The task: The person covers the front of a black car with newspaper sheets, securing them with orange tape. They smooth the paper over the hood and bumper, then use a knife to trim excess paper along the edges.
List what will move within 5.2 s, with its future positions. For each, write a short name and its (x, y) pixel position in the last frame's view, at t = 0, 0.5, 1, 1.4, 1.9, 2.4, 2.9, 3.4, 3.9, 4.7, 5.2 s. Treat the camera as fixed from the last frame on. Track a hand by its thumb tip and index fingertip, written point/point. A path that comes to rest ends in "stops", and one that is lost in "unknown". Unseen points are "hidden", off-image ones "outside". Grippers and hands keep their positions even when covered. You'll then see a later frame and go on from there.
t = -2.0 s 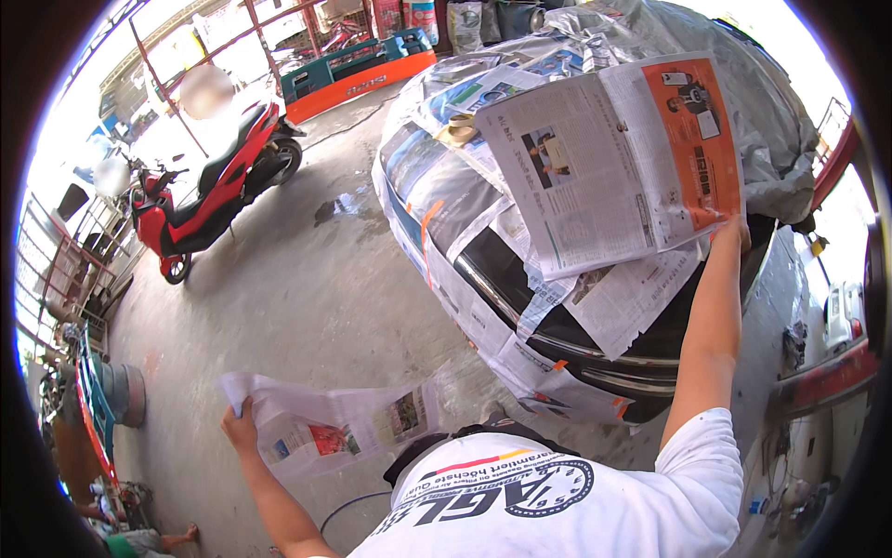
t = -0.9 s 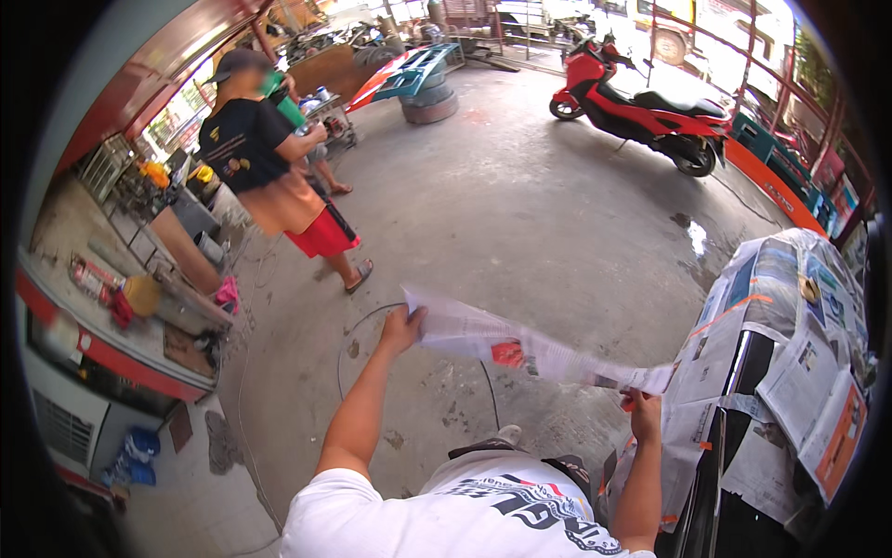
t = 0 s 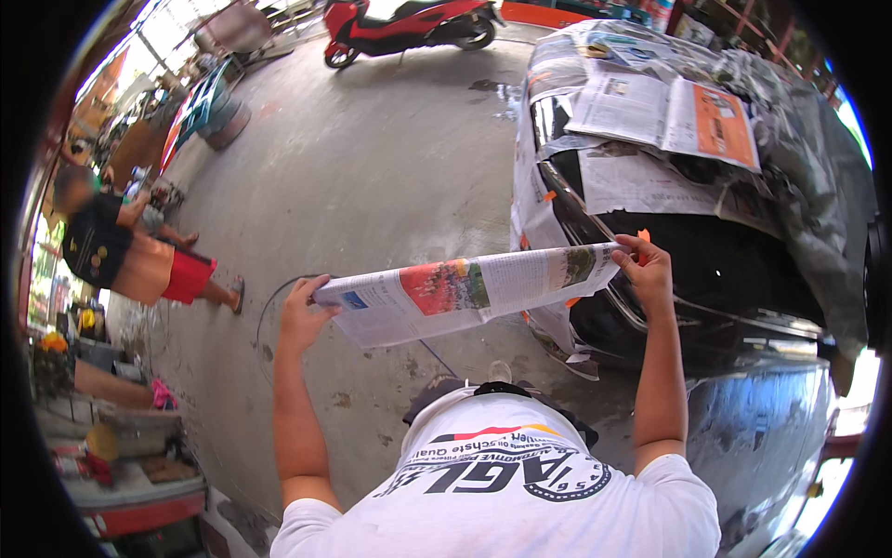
folded newspaper sheet with colour photos: (474, 289) (590, 293) (680, 279) (693, 258) (690, 251) (693, 243) (696, 251) (694, 246) (690, 269) (694, 272) (674, 264)
orange tape roll: (643, 243) (742, 340) (761, 310) (771, 291) (779, 273) (786, 278) (786, 275) (785, 268) (784, 260) (756, 225) (778, 251)
left hand: (334, 298)/(327, 276) (438, 202)/(434, 193) (586, 185)/(580, 173) (609, 167)/(598, 158) (609, 164)/(593, 155) (616, 159)/(609, 144) (617, 170)/(608, 158) (604, 170)/(594, 154) (706, 248)/(707, 226) (719, 255)/(716, 249) (685, 238)/(686, 231)
right hand: (613, 253)/(616, 240) (737, 314)/(740, 304) (770, 294)/(771, 292) (770, 274)/(772, 271) (775, 266)/(776, 266) (776, 269)/(777, 268) (776, 265)/(779, 262) (776, 258)/(781, 255) (777, 252)/(780, 250) (731, 254)/(734, 242) (757, 276)/(759, 272)

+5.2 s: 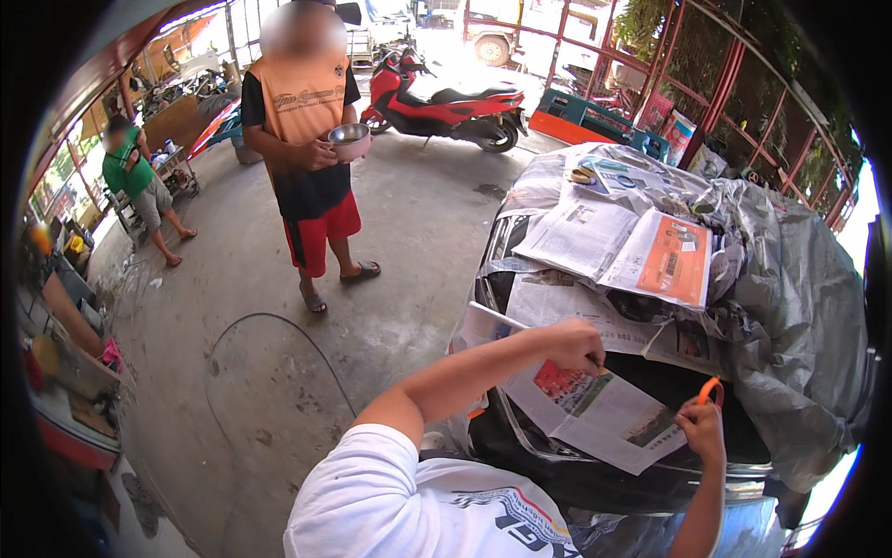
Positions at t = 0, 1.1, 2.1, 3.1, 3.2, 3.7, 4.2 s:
folded newspaper sheet with colour photos: (578, 400) (584, 417) (558, 423) (563, 439) (563, 440) (582, 437) (553, 446)
orange tape roll: (711, 396) (678, 383) (643, 384) (649, 393) (651, 400) (686, 404) (647, 396)
left hand: (592, 376)/(597, 369) (557, 390)/(549, 383) (536, 404)/(528, 399) (567, 425)/(565, 419) (548, 425)/(549, 420) (405, 350)/(405, 348) (572, 433)/(579, 422)
right hand: (679, 421)/(683, 417) (643, 416)/(653, 416) (607, 423)/(618, 423) (612, 430)/(623, 429) (618, 436)/(629, 434) (647, 436)/(656, 437) (608, 433)/(620, 433)

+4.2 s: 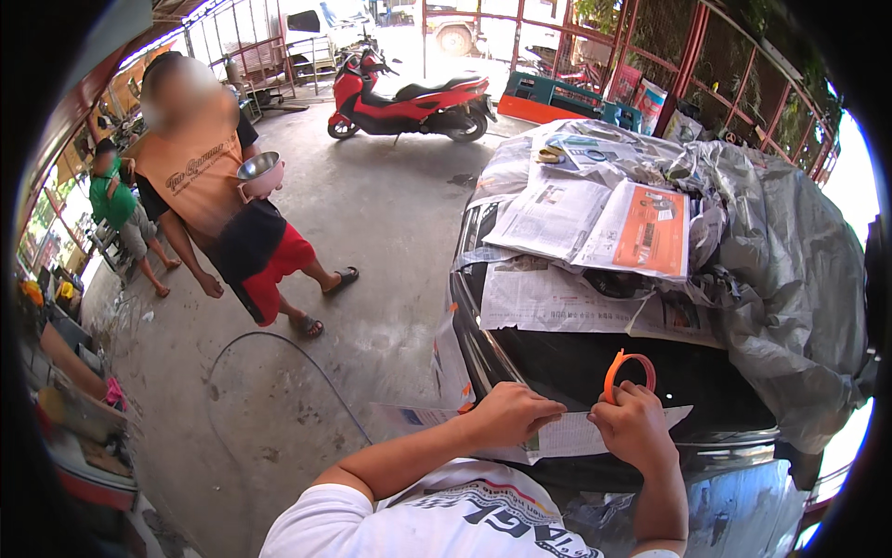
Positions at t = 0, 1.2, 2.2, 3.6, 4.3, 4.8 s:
folded newspaper sheet with colour photos: (537, 438) (514, 407) (608, 425) (430, 351) (454, 337) (359, 352)
orange tape roll: (630, 378) (655, 373) (804, 380) (508, 367) (561, 351) (569, 295)
left hand: (555, 423)/(561, 411) (533, 413)/(541, 405) (418, 382)/(416, 379) (473, 411)/(444, 369) (372, 381)/(373, 369) (241, 325)/(192, 309)
right hand: (592, 421)/(605, 420) (636, 406)/(639, 407) (771, 394)/(768, 391) (464, 401)/(455, 384) (534, 336)/(575, 296) (493, 317)/(457, 289)

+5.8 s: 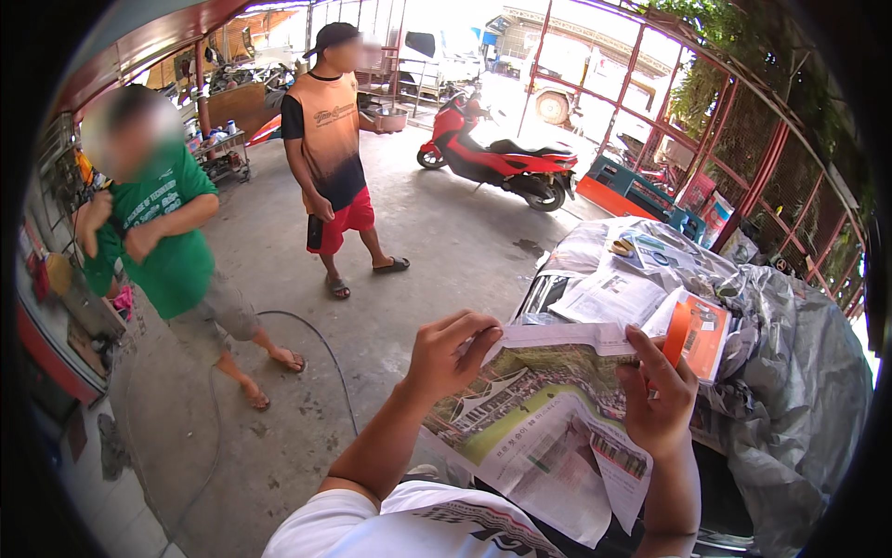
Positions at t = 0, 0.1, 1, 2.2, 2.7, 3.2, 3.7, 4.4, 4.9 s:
folded newspaper sheet with colour photos: (551, 416) (546, 417) (538, 416) (421, 422) (260, 322) (236, 314) (249, 305) (257, 300) (254, 298)
orange tape roll: (676, 338) (677, 338) (658, 354) (503, 298) (326, 297) (293, 273) (323, 262) (341, 245) (332, 243)
left hand: (494, 327)/(495, 325) (499, 326)/(500, 323) (496, 326)/(490, 327) (363, 350)/(360, 350) (232, 292)/(228, 290) (219, 297)/(215, 296) (224, 288)/(222, 286) (227, 279)/(222, 276) (224, 274)/(221, 272)
right hand: (625, 371)/(628, 331) (629, 371)/(631, 332) (618, 370)/(625, 371) (492, 342)/(487, 348) (285, 314)/(278, 278) (260, 301)/(256, 282) (290, 277)/(291, 272) (310, 258)/(309, 255) (311, 251)/(313, 251)

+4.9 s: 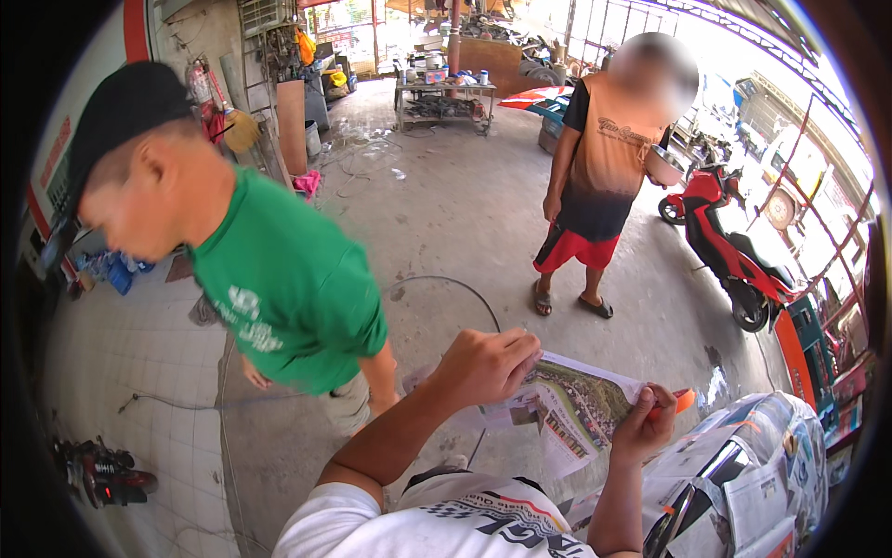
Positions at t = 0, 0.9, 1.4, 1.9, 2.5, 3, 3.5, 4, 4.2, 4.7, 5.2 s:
folded newspaper sheet with colour photos: (557, 409) (537, 412) (520, 459) outside hidden hidden hidden hidden hidden hidden hidden
orange tape roll: (676, 402) (666, 391) (628, 355) (418, 537) outside hidden hidden hidden hidden hidden hidden
left hand: (533, 356)/(529, 351) (526, 352)/(521, 349) (473, 432)/(461, 431) outside unknown
right hand: (648, 389)/(648, 389) (639, 381)/(638, 383) (596, 362)/(593, 358) outside/(394, 549) unknown

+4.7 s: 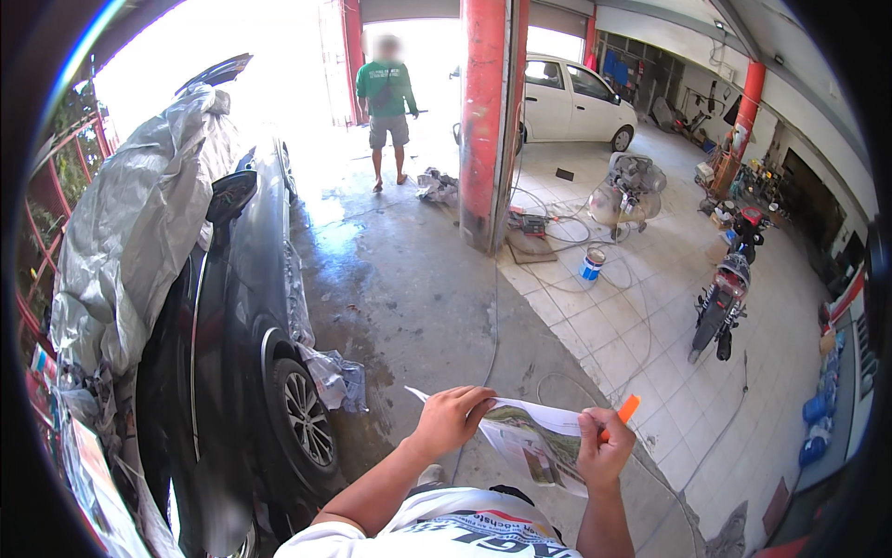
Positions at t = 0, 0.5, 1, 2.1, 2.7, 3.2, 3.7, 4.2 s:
folded newspaper sheet with colour photos: (530, 439) (508, 452) (499, 459) (512, 453) (478, 441) (372, 345) (343, 247) (346, 187)
orange tape roll: (626, 410) (608, 422) (604, 422) (616, 423) (566, 414) (438, 311) (399, 232) (367, 171)
left hand: (491, 403)/(493, 398) (490, 408)/(489, 404) (478, 412)/(478, 407) (488, 404)/(486, 397) (466, 397)/(468, 390) (351, 331)/(364, 316) (319, 224)/(327, 218) (341, 159)/(340, 153)
right hand: (580, 414)/(586, 414) (558, 432)/(566, 432) (555, 430)/(562, 430) (566, 432)/(574, 432) (513, 433)/(521, 432) (393, 330)/(398, 319) (376, 252)/(378, 250) (360, 180)/(362, 181)

